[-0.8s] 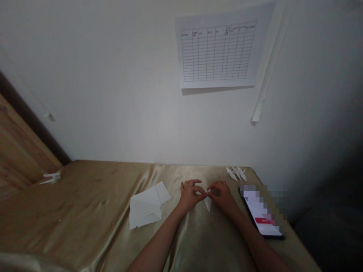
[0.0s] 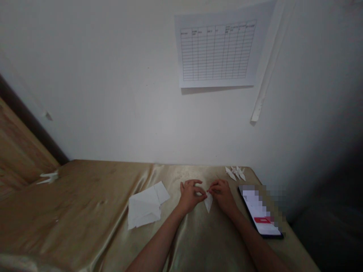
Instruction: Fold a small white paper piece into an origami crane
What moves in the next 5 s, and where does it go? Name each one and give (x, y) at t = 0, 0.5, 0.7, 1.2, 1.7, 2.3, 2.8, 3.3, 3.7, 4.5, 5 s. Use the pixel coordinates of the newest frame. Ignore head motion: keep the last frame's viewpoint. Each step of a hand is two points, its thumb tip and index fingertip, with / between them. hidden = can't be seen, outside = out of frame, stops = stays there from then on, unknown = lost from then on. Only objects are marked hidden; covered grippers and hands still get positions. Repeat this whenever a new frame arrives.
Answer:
left hand: (206, 197)/(206, 197) (206, 197)/(205, 196) (204, 195)/(204, 195) (202, 195)/(202, 191) (203, 199)/(204, 198) (204, 199)/(205, 192) (204, 198)/(204, 185) (203, 195)/(204, 192) (204, 198)/(203, 191) (207, 210)/(203, 191) (204, 202)/(203, 195)
right hand: (210, 191)/(208, 193) (210, 188)/(209, 193) (209, 190)/(207, 192) (210, 193)/(210, 194) (210, 194)/(209, 193) (210, 194)/(207, 192) (210, 196)/(206, 186) (210, 192)/(206, 191) (210, 197)/(206, 191) (210, 206)/(207, 191) (212, 198)/(209, 196)

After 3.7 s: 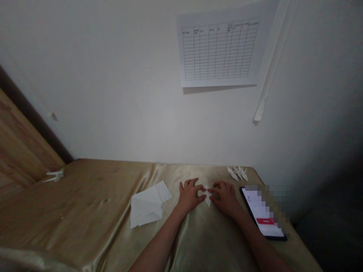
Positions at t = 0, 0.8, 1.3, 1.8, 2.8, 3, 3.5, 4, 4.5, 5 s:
left hand: (205, 198)/(205, 191) (208, 209)/(204, 191) (205, 202)/(204, 194) (204, 199)/(206, 189) (205, 199)/(203, 187) (206, 201)/(206, 192) (205, 198)/(206, 195) stops
right hand: (212, 197)/(208, 191) (211, 206)/(209, 191) (213, 198)/(210, 196) (213, 195)/(209, 191) (217, 197)/(205, 191) (213, 196)/(209, 192) stops

